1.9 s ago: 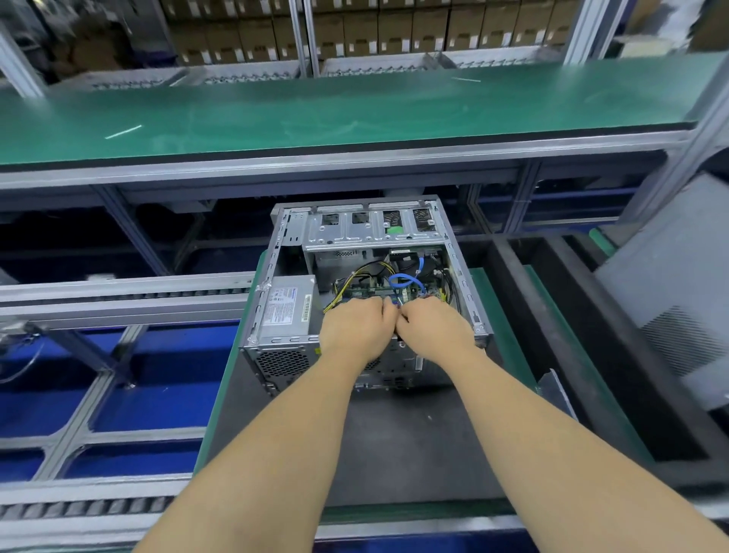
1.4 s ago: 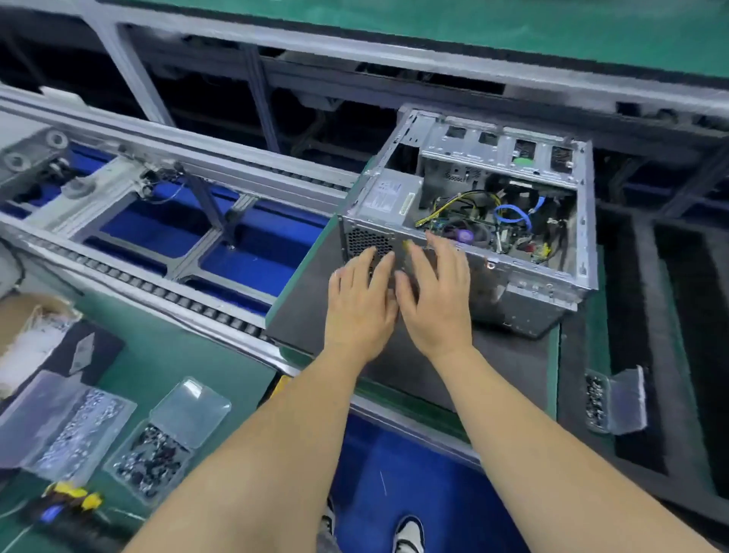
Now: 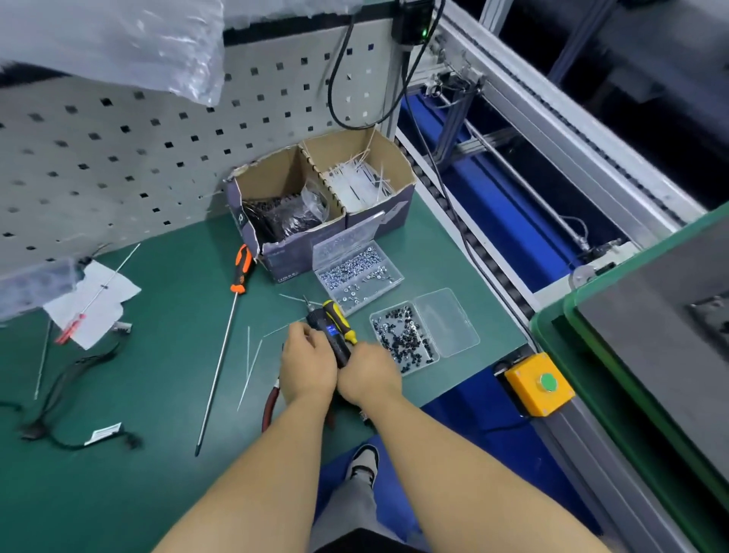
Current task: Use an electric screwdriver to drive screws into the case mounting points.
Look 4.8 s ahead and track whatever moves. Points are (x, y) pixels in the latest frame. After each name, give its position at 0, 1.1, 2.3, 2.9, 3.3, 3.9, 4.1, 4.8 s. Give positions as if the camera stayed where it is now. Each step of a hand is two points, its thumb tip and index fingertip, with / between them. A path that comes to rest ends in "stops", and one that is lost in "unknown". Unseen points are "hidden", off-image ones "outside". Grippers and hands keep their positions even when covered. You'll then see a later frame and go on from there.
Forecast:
black electric screwdriver: (334, 342) (473, 339) outside outside outside outside outside outside
left hand: (311, 336)/(315, 343) (377, 330)/(385, 331) outside outside outside outside outside outside
right hand: (342, 366)/(351, 371) (443, 348)/(453, 346) outside outside outside outside outside outside

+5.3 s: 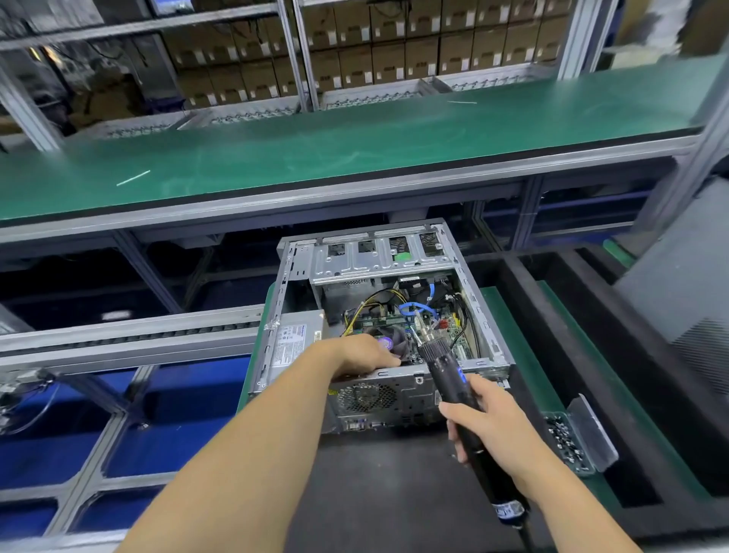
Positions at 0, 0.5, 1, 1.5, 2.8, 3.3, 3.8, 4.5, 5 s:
black electric screwdriver: (465, 416) (463, 411) (450, 434) (441, 464) (427, 518) (409, 529) (410, 541) (421, 530) (422, 541)
left hand: (400, 365)/(392, 372) (374, 343)/(366, 348) (379, 357)/(360, 373) (381, 355)/(363, 370) (386, 399)/(396, 375) (387, 399)/(389, 380) (389, 398)/(393, 382) (387, 399)/(390, 380) (385, 398)/(394, 375)
right hand: (438, 406)/(445, 404) (436, 395)/(442, 391) (421, 420)/(429, 417) (413, 445)/(421, 443) (401, 488)/(408, 497) (388, 481)/(386, 500) (369, 539)/(391, 514) (381, 540)/(396, 501) outside/(393, 503)

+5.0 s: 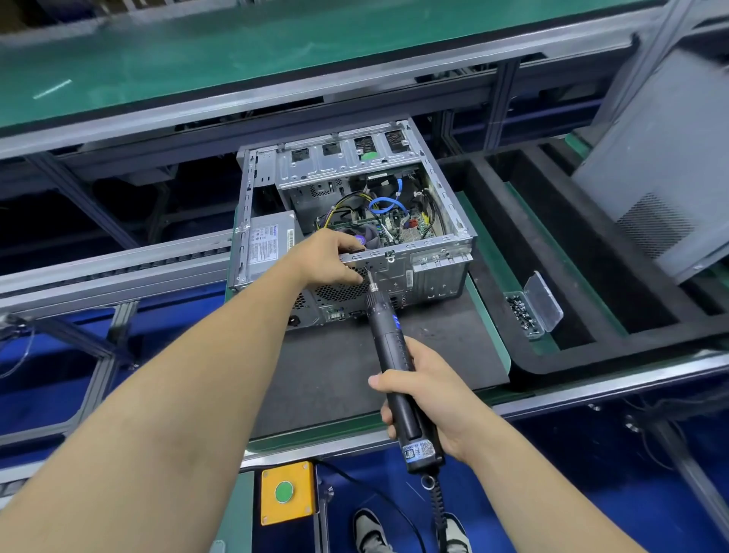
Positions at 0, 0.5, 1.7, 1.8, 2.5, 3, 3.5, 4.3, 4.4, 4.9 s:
black electric screwdriver: (398, 374) (398, 371) (411, 386) (413, 390) (408, 401) (407, 402) (403, 403) (419, 393) (420, 393) (419, 384)
left hand: (361, 283)/(367, 263) (361, 281)/(366, 261) (352, 276)/(350, 244) (346, 294)/(348, 281) (352, 317)/(356, 321) (350, 321)/(356, 322) (350, 315)/(356, 318) (350, 243)/(334, 267) (349, 246)/(335, 267) (349, 250)/(337, 259)
right hand: (367, 386)/(372, 353) (368, 383)/(373, 352) (387, 404)/(385, 363) (390, 408)/(388, 366) (386, 419)/(380, 375) (386, 422)/(379, 378) (381, 421)/(376, 377) (394, 409)/(392, 369) (394, 407)/(393, 366) (394, 397)/(391, 357)

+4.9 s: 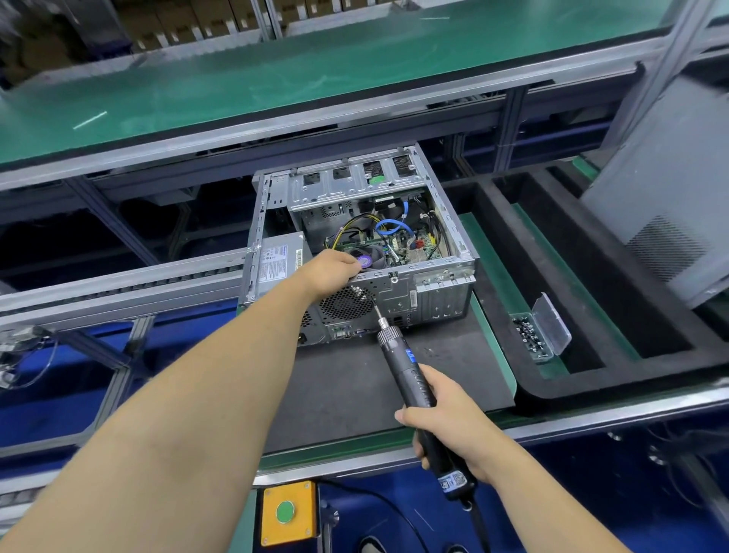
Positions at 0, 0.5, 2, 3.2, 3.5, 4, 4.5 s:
black electric screwdriver: (420, 405) (416, 396) (400, 389) (398, 388) stops
right hand: (395, 417)/(393, 376) (390, 408)/(390, 373) (358, 405)/(374, 357) (358, 401)/(374, 357) (358, 399)/(373, 357) (357, 397)/(372, 357) (363, 391)/(371, 358)

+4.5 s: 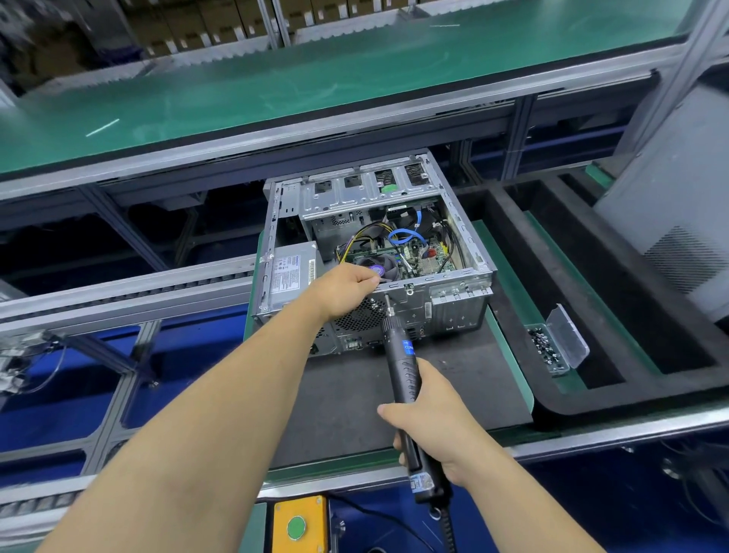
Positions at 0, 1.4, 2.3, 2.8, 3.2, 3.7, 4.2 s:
black electric screwdriver: (410, 399) (462, 352) (428, 379) stops
left hand: (373, 281)/(356, 292) (467, 358)/(470, 357) (524, 356)/(521, 356) (526, 355)/(522, 355) (525, 358)/(521, 358) stops
right hand: (379, 407)/(388, 373) (459, 372)/(454, 386) (530, 338)/(522, 336) (529, 344)/(521, 344) (525, 342)/(522, 341) (526, 341)/(518, 340) (536, 340)/(525, 330)

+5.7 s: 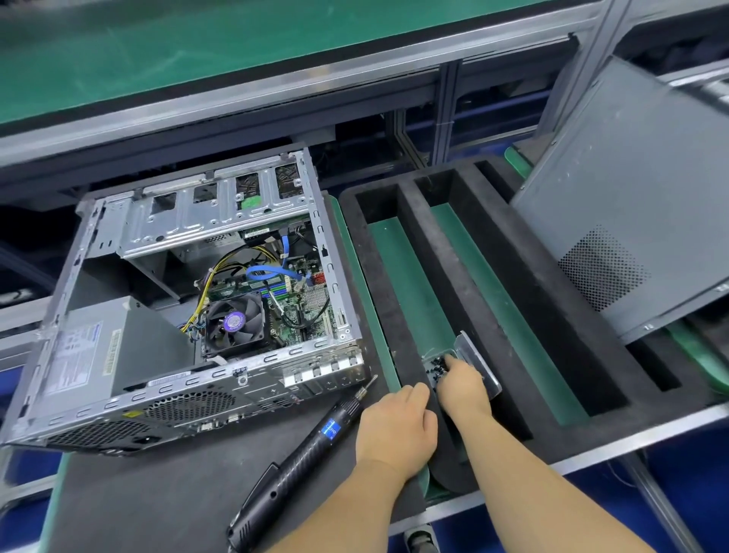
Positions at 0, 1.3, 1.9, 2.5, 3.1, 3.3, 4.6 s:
small clear plastic screw box with hinged lid: (465, 361) (473, 363) (453, 387) (459, 361) stops
left hand: (424, 412)/(420, 413) (422, 417)/(417, 417) (406, 375)/(424, 378) (427, 411)/(417, 422) stops
right hand: (457, 381)/(449, 355) (431, 368)/(431, 377) (470, 355)/(469, 383) (456, 383)/(449, 365) (453, 384)/(448, 359) (448, 377)/(445, 359) (449, 384)/(441, 369)

